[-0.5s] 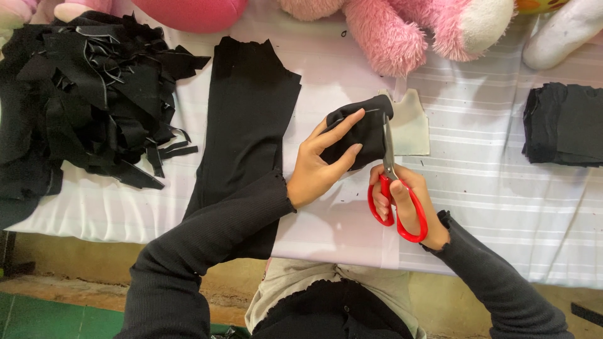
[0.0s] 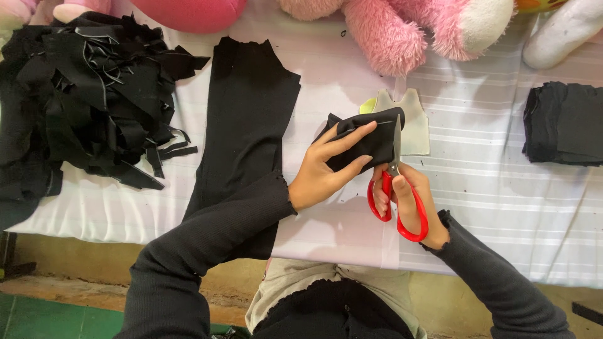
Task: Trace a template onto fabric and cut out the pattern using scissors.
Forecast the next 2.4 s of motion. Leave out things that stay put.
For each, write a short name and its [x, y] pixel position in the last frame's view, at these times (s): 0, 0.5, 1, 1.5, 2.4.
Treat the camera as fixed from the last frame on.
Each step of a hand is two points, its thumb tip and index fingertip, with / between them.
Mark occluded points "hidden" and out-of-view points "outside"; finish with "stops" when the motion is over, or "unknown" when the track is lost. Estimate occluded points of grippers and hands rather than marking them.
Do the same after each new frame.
red-handled scissors: [395, 183] [396, 184] [395, 179] [389, 184] [410, 173]
small chalk-marked black fabric piece: [363, 138] [362, 139] [361, 139] [348, 132] [361, 155]
left hand: [367, 158]/[371, 124] [366, 157]/[369, 122] [364, 153]/[367, 120] [350, 136]/[345, 98] [361, 153]/[363, 104]
right hand: [398, 175]/[370, 183] [396, 173]/[373, 183] [390, 171]/[373, 186] [382, 181]/[367, 186] [397, 164]/[391, 164]

